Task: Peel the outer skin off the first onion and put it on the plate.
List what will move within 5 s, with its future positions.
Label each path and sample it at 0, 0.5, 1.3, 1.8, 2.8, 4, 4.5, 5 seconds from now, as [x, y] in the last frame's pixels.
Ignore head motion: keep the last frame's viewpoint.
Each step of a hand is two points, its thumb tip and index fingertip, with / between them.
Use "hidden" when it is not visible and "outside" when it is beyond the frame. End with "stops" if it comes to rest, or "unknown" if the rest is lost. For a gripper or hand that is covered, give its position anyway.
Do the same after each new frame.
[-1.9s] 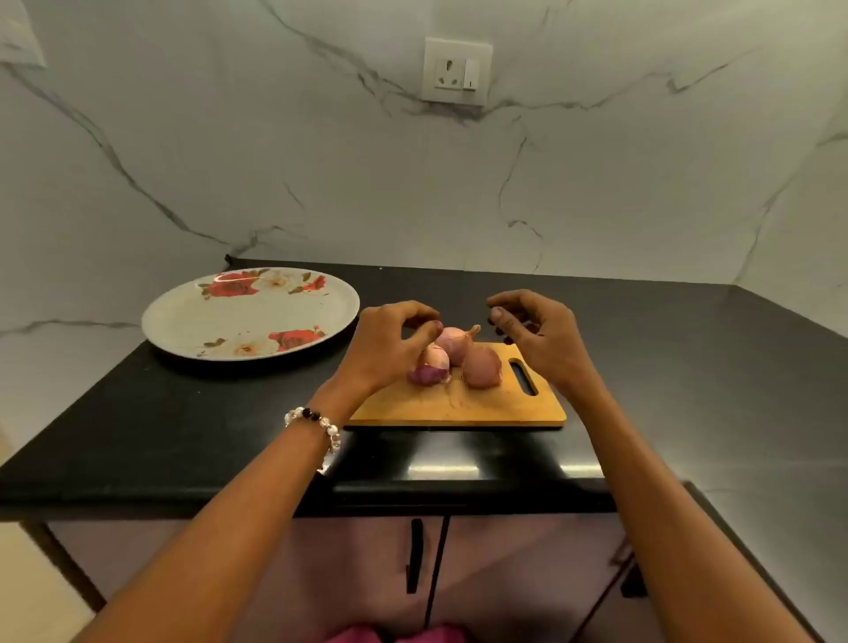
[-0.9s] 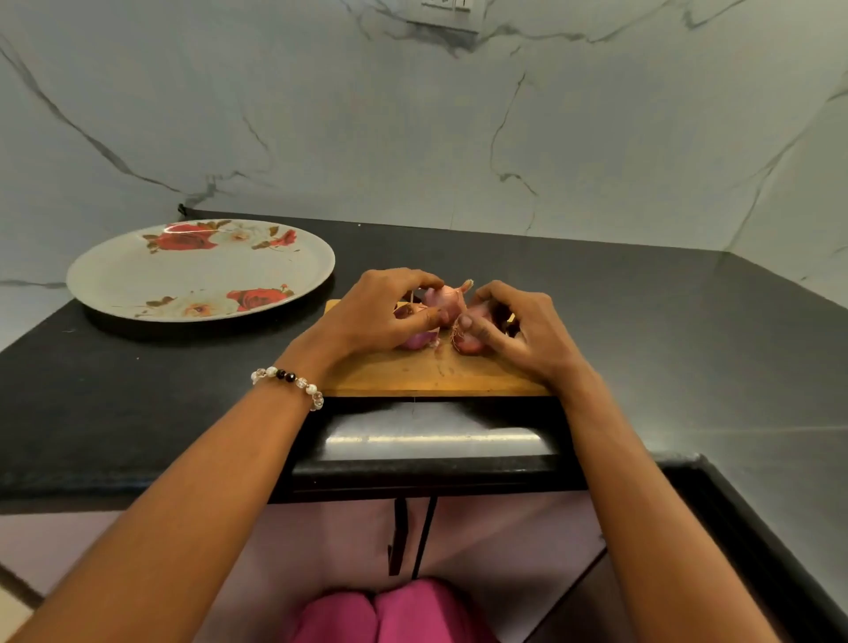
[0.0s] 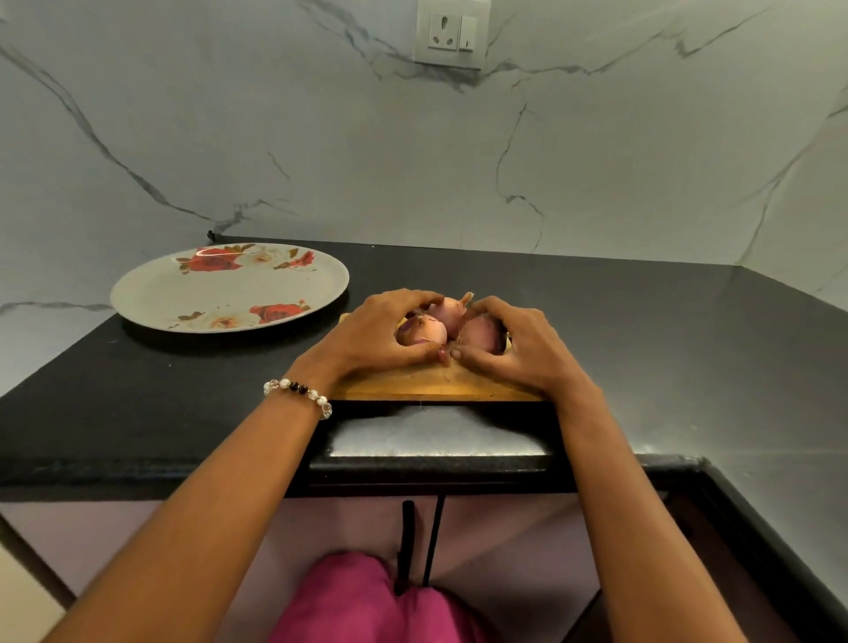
red onion: [481, 335] [495, 339] [494, 328] [491, 318] [482, 322] [490, 316] [490, 316] [489, 309]
left hand: [448, 348]/[445, 296] [442, 339]/[439, 306] [481, 344]/[485, 296] [476, 329]/[474, 296] [459, 314]/[449, 313] [464, 323]/[454, 321] [471, 326]/[462, 318] [464, 313]/[455, 313]
right hand: [456, 346]/[464, 315] [469, 354]/[471, 329] [489, 360]/[487, 305] [485, 347]/[485, 298] [481, 351]/[479, 294] [486, 337]/[481, 299] [487, 341]/[485, 292] [490, 331]/[482, 290]

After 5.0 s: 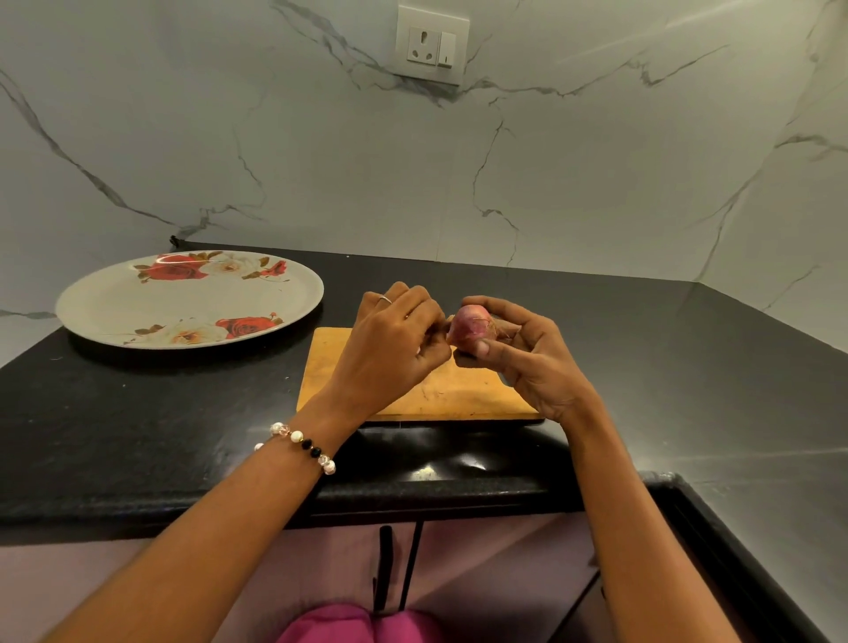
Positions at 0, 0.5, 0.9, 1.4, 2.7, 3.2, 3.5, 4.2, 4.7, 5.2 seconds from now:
left hand: [445, 331]/[435, 330] [473, 349]/[455, 303] [456, 339]/[456, 287] [452, 318]/[448, 288] [422, 309]/[421, 302] [445, 321]/[438, 313] [445, 323]/[442, 315] [431, 321]/[423, 317] [455, 324]/[442, 313] [422, 314]/[427, 300]
right hand: [472, 350]/[463, 307] [460, 363]/[479, 308] [477, 330]/[480, 298] [455, 365]/[459, 311] [466, 344]/[472, 300] [460, 358]/[467, 306] [457, 368]/[464, 311] [462, 356]/[466, 303] [465, 358]/[469, 302] [470, 342]/[475, 294]

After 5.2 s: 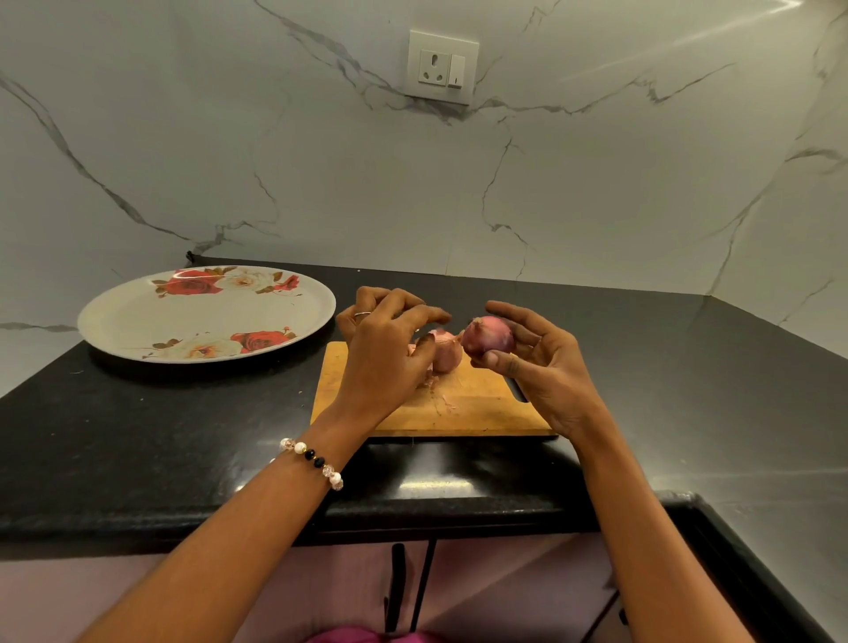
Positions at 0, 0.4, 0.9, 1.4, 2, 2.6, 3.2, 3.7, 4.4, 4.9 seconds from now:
left hand: [434, 329]/[439, 315] [457, 335]/[454, 324] [454, 338]/[453, 326] [454, 339]/[449, 334] [439, 328]/[428, 334] [420, 326]/[426, 314] [465, 351]/[468, 321] [466, 353]/[464, 324] [457, 342]/[456, 328] [459, 340]/[448, 337]
right hand: [483, 357]/[487, 310] [480, 378]/[480, 322] [478, 377]/[480, 321] [474, 380]/[478, 323] [490, 368]/[489, 315] [524, 345]/[498, 312] [479, 362]/[477, 314] [478, 373]/[488, 314] [483, 366]/[483, 325] [490, 353]/[491, 318]

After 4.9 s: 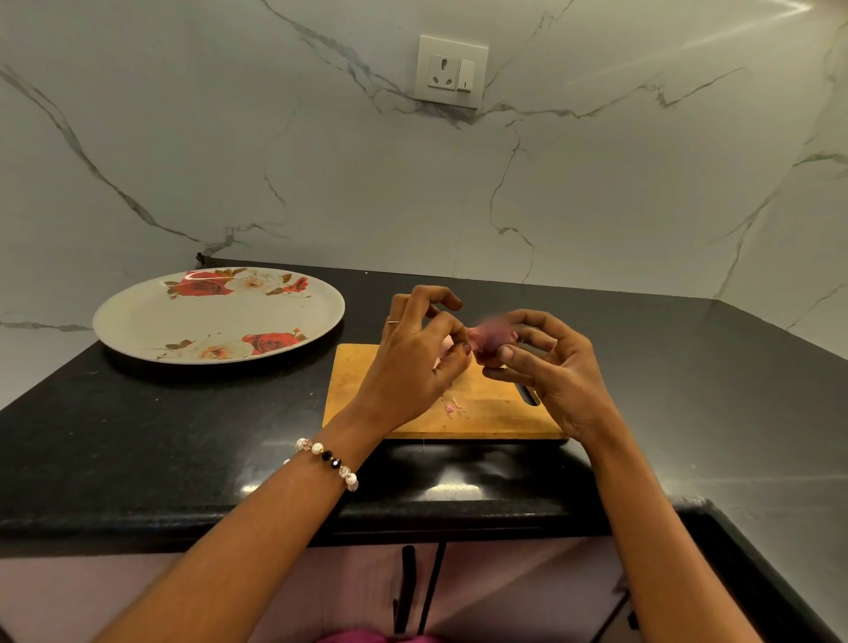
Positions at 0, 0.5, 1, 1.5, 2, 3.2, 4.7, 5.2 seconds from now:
red onion: [494, 341] [510, 335] [492, 353] [493, 356] [501, 343] [496, 351] stops
left hand: [470, 344]/[459, 340] [471, 347]/[468, 331] [464, 341]/[466, 335] [466, 339]/[470, 339] [450, 352]/[463, 342] [476, 354]/[474, 335] [475, 347]/[484, 321] [461, 348]/[460, 340]
right hand: [501, 357]/[501, 322] [526, 331]/[510, 312] [502, 349]/[484, 326] [500, 357]/[481, 329] [511, 340]/[499, 322] [486, 382]/[492, 331] [483, 377]/[488, 334] [488, 373]/[491, 331]

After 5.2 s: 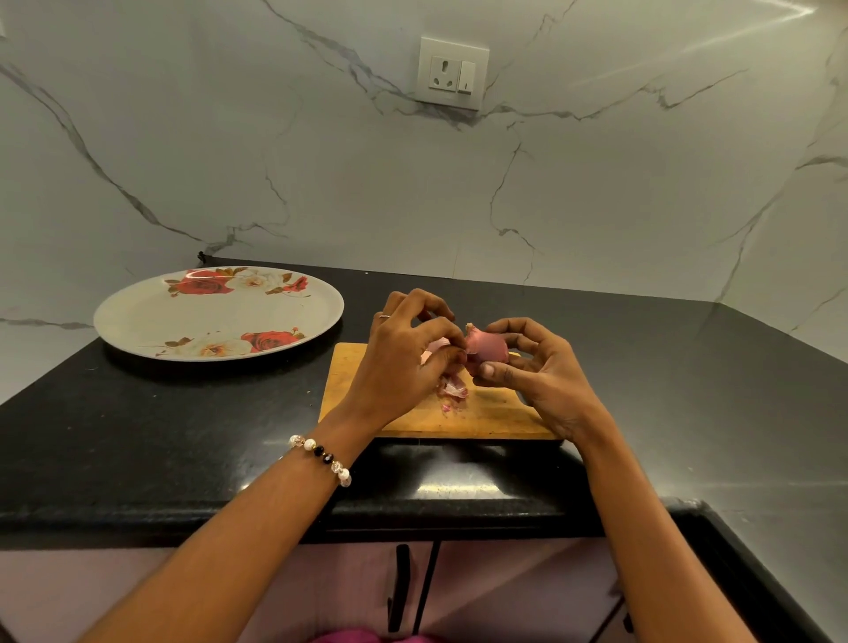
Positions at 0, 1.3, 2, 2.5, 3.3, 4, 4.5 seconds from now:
left hand: [457, 348]/[457, 340] [469, 360]/[463, 348] [461, 347]/[455, 343] [472, 357]/[474, 347] [445, 358]/[460, 349] [427, 334]/[433, 327] [468, 363]/[476, 326]
right hand: [484, 372]/[487, 331] [474, 390]/[477, 343] [484, 375]/[487, 336] [474, 392]/[476, 344] [481, 381]/[487, 340] [492, 361]/[498, 321] [485, 377]/[487, 329]

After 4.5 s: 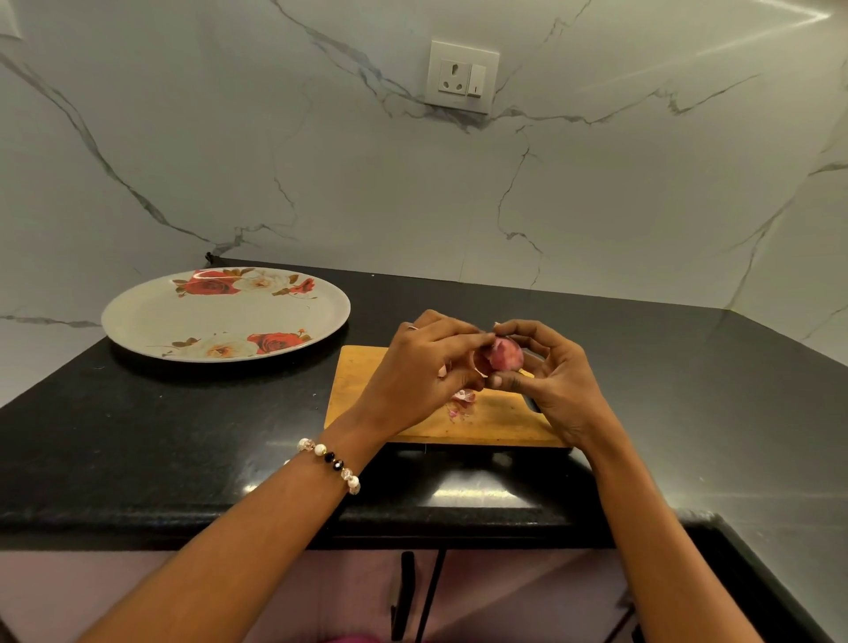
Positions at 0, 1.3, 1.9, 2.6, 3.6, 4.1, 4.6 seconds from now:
red onion: [501, 357] [510, 345] [501, 346] [505, 343] [499, 349] [525, 333] [501, 353]
piece of onion skin: hidden [469, 339] [462, 395] stops
left hand: [476, 367]/[485, 330] [475, 344]/[458, 343] [479, 363]/[472, 351] [480, 341]/[475, 324] [487, 360]/[472, 358] [475, 354]/[463, 348] [499, 363]/[481, 326]
right hand: [493, 382]/[496, 334] [505, 366]/[514, 321] [509, 352]/[502, 315] [520, 348]/[503, 315] [510, 351]/[497, 327] [540, 330]/[523, 308] [499, 376]/[509, 311]

